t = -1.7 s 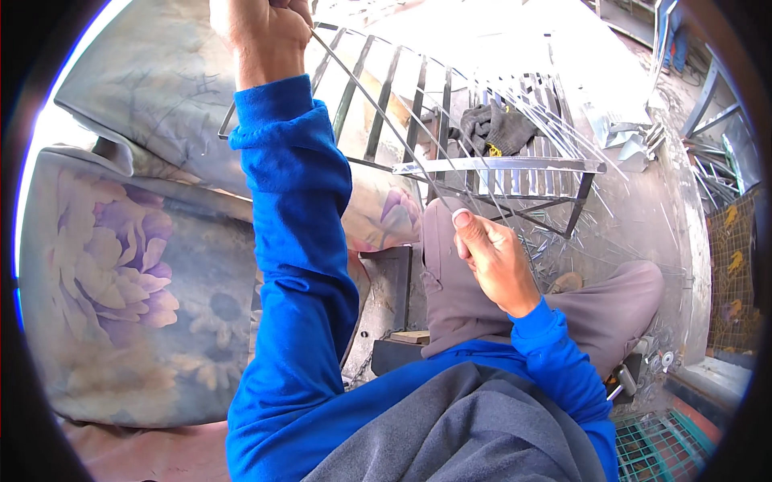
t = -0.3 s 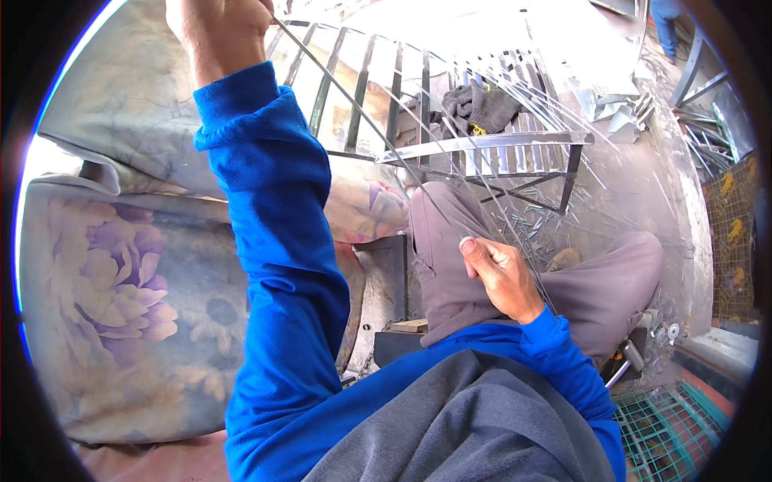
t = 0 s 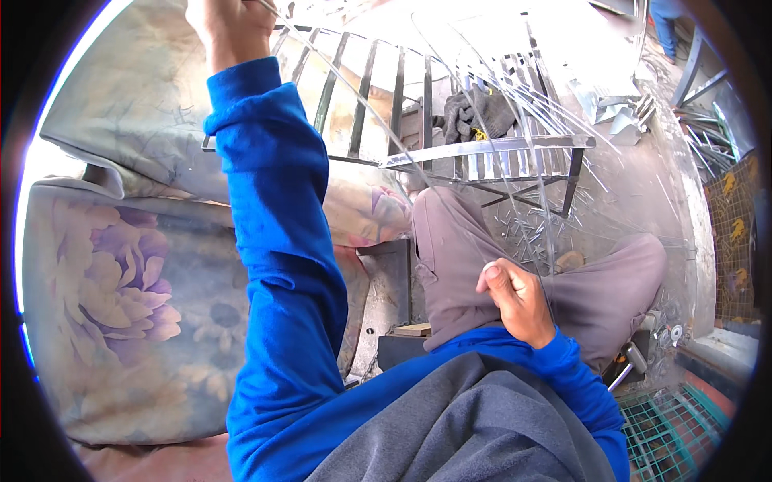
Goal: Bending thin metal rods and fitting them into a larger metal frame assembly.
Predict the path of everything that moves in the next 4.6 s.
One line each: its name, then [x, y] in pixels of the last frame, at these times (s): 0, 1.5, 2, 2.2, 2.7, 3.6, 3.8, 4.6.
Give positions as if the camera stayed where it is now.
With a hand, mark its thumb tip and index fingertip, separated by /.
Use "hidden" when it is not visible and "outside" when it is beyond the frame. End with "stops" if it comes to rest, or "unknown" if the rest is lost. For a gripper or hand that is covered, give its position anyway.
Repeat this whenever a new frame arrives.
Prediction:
thin bent metal rod with loops: [404, 154] [471, 162] [448, 78] [442, 61] [430, 71] [393, 34] [388, 48] [440, 86]
left hand: outside [301, 0]/outside unknown
right hand: [486, 267]/[484, 290] [530, 219]/[507, 237] [482, 83]/[467, 41] [462, 95]/[454, 32] [449, 118]/[442, 51] [404, 46]/[386, 4] [395, 51]/[378, 10] [492, 188]/[493, 127]

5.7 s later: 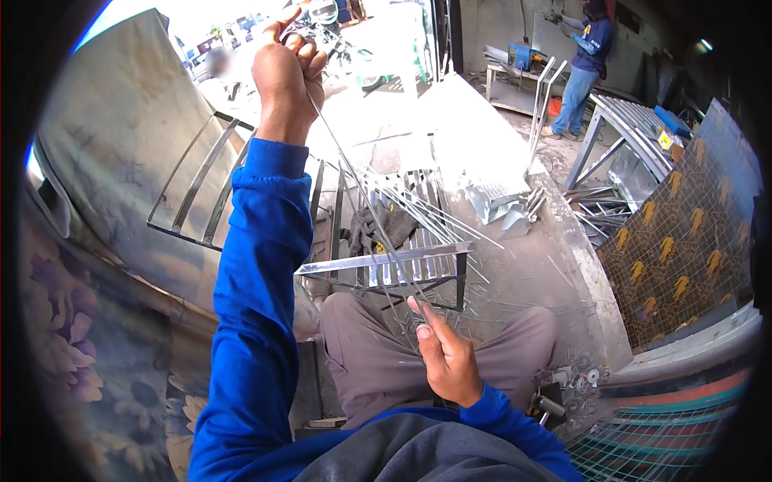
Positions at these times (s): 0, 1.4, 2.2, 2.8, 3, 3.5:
thin bent metal rod with loops: [374, 223] [386, 245] [405, 280] [405, 295] [403, 306] [410, 311]
left hand: [276, 27]/[299, 13] [331, 49]/[354, 42] [325, 120]/[334, 112] [358, 144]/[373, 135] [339, 139]/[355, 121] [337, 144]/[350, 127]
right hand: [419, 332]/[418, 300] [420, 347]/[422, 380] [443, 357]/[438, 388] [429, 357]/[426, 390] [428, 379]/[426, 408] [433, 387]/[432, 411]

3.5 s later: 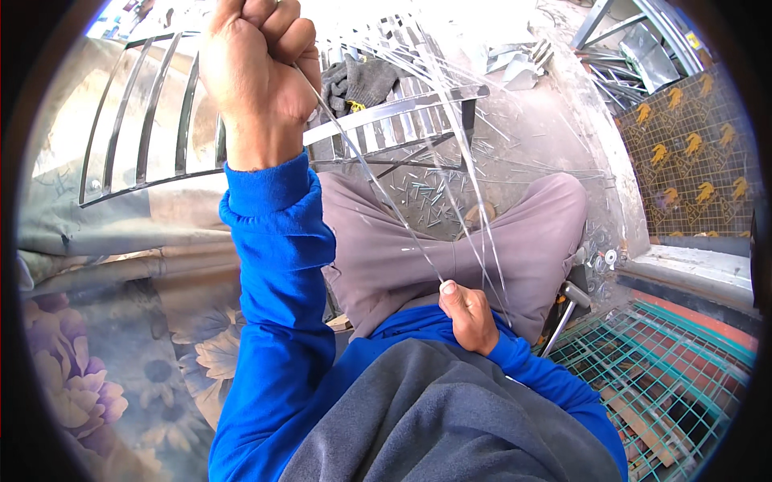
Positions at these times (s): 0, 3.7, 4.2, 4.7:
thin bent metal rod with loops: [404, 193] [350, 171] [422, 151] [347, 177]
right hand: [448, 284]/[449, 311] [458, 273]/[464, 300] [467, 242]/[449, 280] [446, 268]/[444, 295]

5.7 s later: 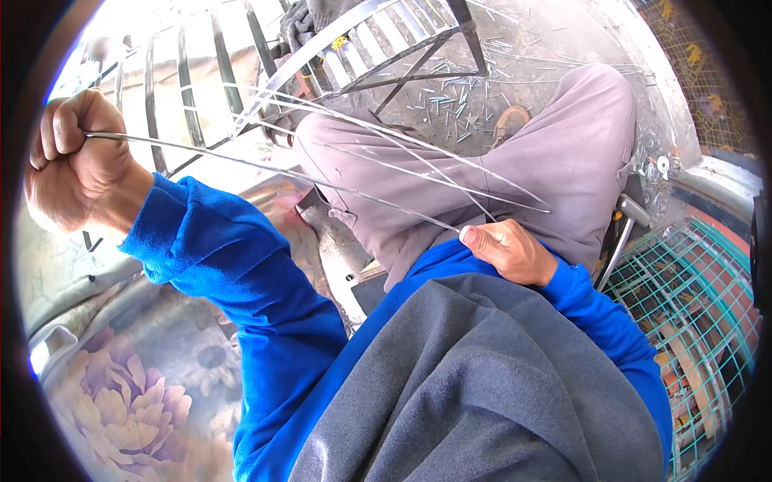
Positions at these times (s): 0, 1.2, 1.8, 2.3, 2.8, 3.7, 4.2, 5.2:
thin bent metal rod with loops: [338, 169] [318, 154] [294, 177] [256, 154] [258, 147] [390, 117] [366, 124] [376, 81]
right hand: [466, 230]/[490, 257] [478, 217]/[473, 258] [419, 212]/[464, 254] [402, 184]/[404, 249] [331, 199]/[383, 253] [525, 198]/[512, 236] [492, 222]/[498, 261] [494, 218]/[501, 254]

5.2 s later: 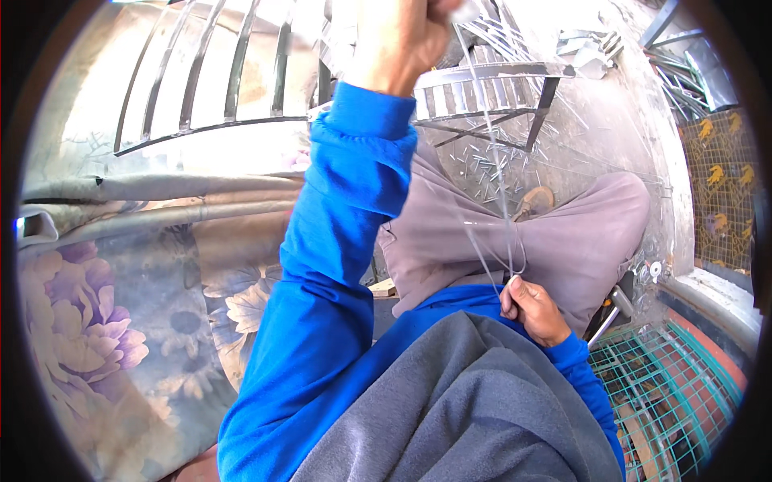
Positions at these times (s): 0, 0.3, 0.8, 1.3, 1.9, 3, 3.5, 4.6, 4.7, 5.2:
thin bent metal rod with loops: [489, 139] [510, 127] [492, 126] [468, 137] [466, 158] [435, 89] [417, 86] [497, 97] [492, 97] [433, 98]
left hand: outside [405, 8]/[427, 17] [474, 126]/[470, 108] [454, 119]/[465, 109] [445, 103]/[467, 100] [334, 39]/[367, 17] [308, 5]/outside [454, 16]/[490, 21] [460, 33]/[493, 32] outside
right hand: [515, 276]/[509, 308] [548, 255]/[536, 291] [532, 261]/[508, 291] [526, 199]/[520, 189] [526, 148]/[504, 149] [463, 9]/[436, 24] outside/[436, 21] [558, 99]/[547, 98] [519, 143]/[523, 123] [521, 271]/[519, 246]

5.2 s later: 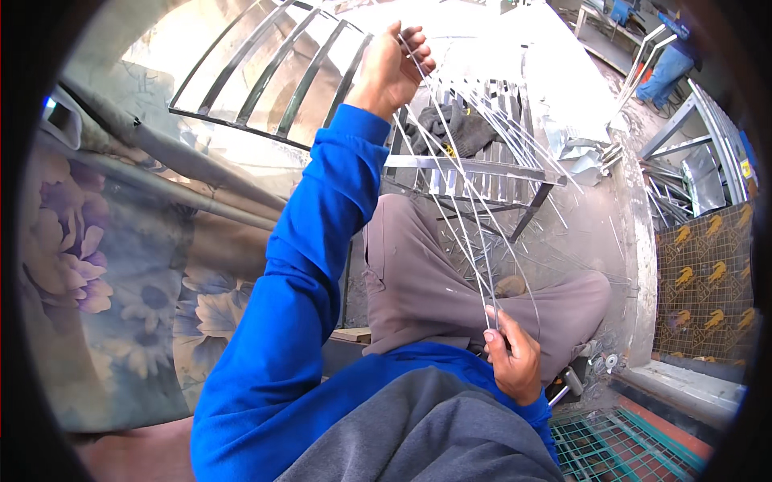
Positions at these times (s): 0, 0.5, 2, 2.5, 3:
thin bent metal rod with loops: [456, 181] [458, 187] [459, 233] [445, 232] [463, 242]
left hand: [395, 26]/[419, 32] outside/[396, 21] outside/[420, 14] unknown
right hand: [489, 332]/[492, 313] [477, 325]/[466, 353] [474, 334]/[467, 360] [487, 329]/[479, 357] [474, 335]/[466, 363]

